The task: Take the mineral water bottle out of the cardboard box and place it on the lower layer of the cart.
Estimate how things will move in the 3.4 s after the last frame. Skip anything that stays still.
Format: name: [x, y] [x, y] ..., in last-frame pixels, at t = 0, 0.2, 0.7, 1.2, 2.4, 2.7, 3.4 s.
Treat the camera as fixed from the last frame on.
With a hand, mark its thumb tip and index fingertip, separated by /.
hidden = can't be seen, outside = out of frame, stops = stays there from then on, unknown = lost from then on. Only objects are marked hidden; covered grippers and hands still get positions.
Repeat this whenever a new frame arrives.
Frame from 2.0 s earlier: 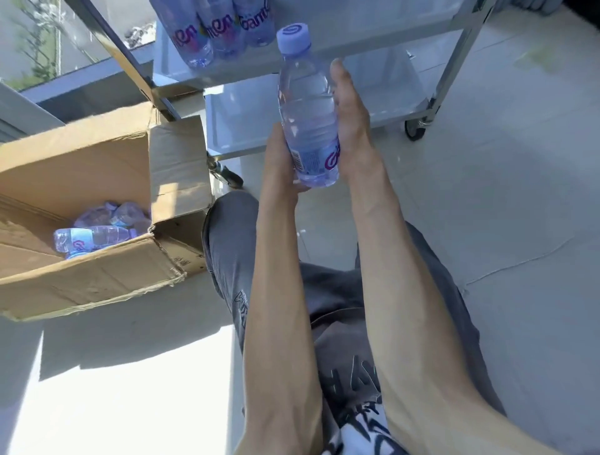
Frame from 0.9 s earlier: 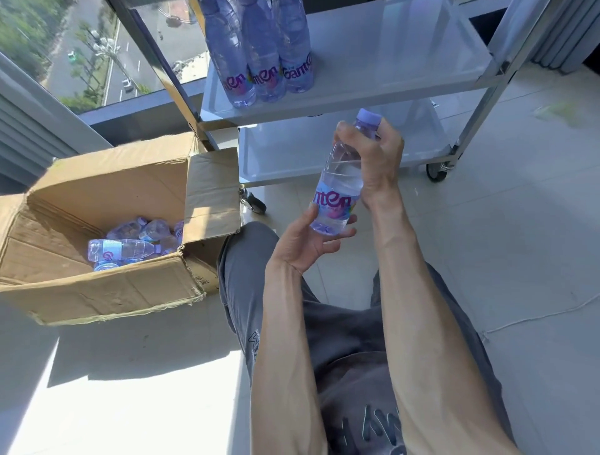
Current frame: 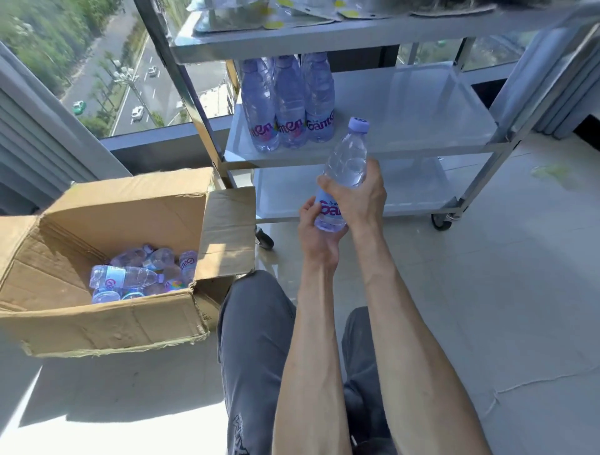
clear Ganten water bottle: [342, 175] [350, 152] [358, 101] [350, 94] stops
left hand: [325, 203]/[325, 201] [295, 167]/[296, 172] [305, 108]/[254, 126] [300, 112]/[259, 129] [287, 150]/[254, 139] [246, 194]/[237, 183] [194, 285]/[191, 291]
right hand: [320, 176]/[347, 169] [329, 153]/[360, 146] [342, 109]/[374, 89] [339, 96]/[362, 75] [352, 153]/[360, 132] [317, 182]/[312, 177] [177, 228]/[184, 220]

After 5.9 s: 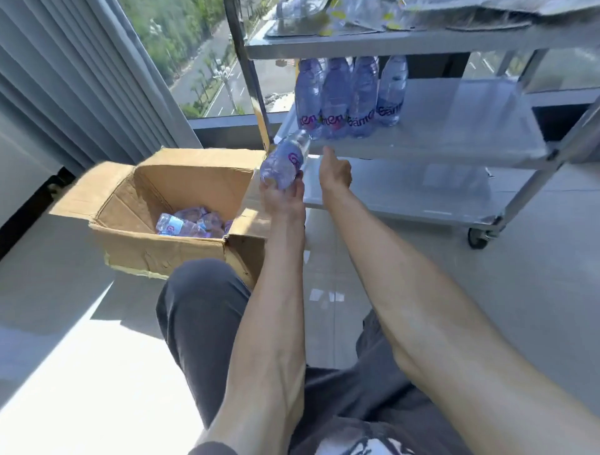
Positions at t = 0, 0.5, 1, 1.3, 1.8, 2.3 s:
clear Ganten water bottle: [286, 159] [330, 177] [383, 197] [384, 209] [382, 167] [402, 118]

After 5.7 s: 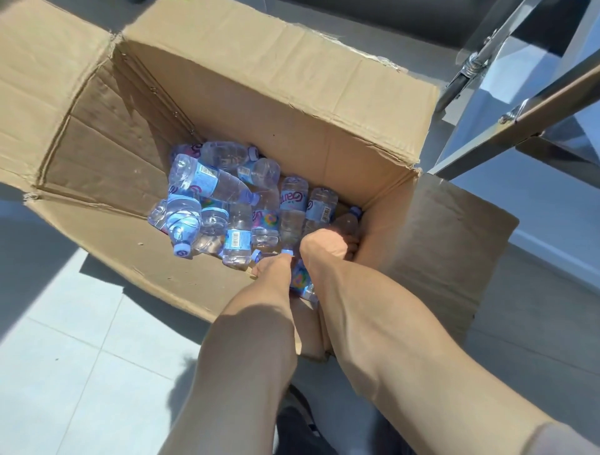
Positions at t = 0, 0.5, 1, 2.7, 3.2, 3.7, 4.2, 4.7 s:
clear Ganten water bottle: hidden hidden [318, 247] outside outside outside hidden outside
clear Ganten water bottle: hidden [248, 226] [241, 210] hidden hidden outside outside outside

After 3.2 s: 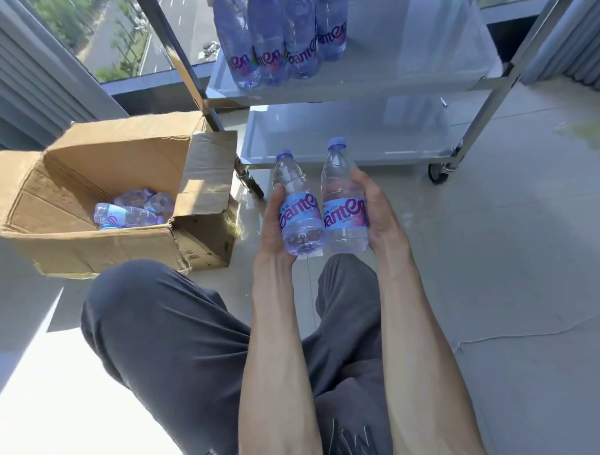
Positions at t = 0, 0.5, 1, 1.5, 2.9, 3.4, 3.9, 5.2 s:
clear Ganten water bottle: [343, 199] [345, 188] [354, 64] [328, 13] [331, 13] [331, 11] stops
clear Ganten water bottle: hidden [301, 184] [295, 87] [285, 56] [294, 62] [335, 19] [373, 12] [350, 17]
right hand: [347, 173]/[333, 190] [335, 175]/[337, 185] [343, 79]/[357, 72] [324, 32]/[349, 8] [324, 51]/[350, 34] [321, 71]/[334, 51] [349, 44]/[379, 38] [329, 54]/[359, 43]

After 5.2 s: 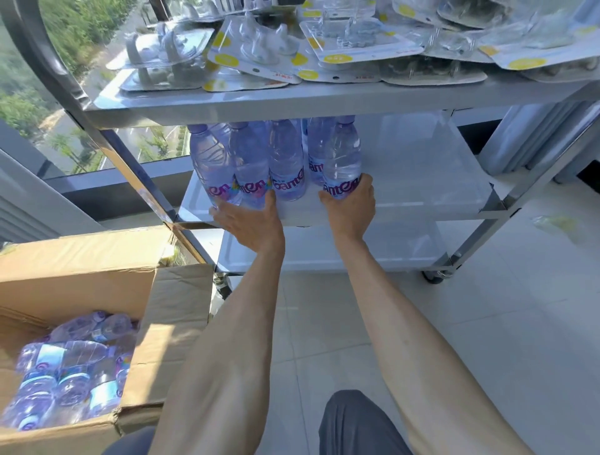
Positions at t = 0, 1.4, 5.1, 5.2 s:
clear Ganten water bottle: [341, 159] [319, 157] [321, 164] [321, 164]
clear Ganten water bottle: hidden hidden [70, 326] [93, 315]
clear Ganten water bottle: hidden hidden [113, 313] [130, 317]
left hand: [271, 188]/[221, 197] [280, 194]/[216, 191] [70, 334]/[82, 334] [95, 322]/[105, 321]
right hand: [321, 193]/[353, 182] [341, 149]/[324, 156] [120, 302]/[130, 298] [115, 300]/[123, 310]

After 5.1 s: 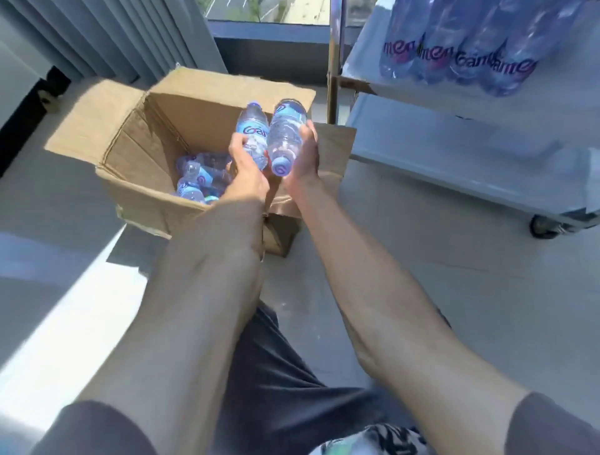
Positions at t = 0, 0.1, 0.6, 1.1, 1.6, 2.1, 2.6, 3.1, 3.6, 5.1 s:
clear Ganten water bottle: [252, 135] [270, 133] [343, 158] [530, 222] [526, 249] [452, 275] [458, 310] [494, 207] outside hidden
clear Ganten water bottle: [286, 136] [311, 138] [404, 196] [576, 305] [555, 304] [555, 311] [532, 323] [555, 235] outside [598, 54]
left hand: [255, 140]/[254, 147] [275, 137]/[272, 144] unknown
right hand: [300, 125]/[297, 130] [317, 112]/[299, 134] unknown

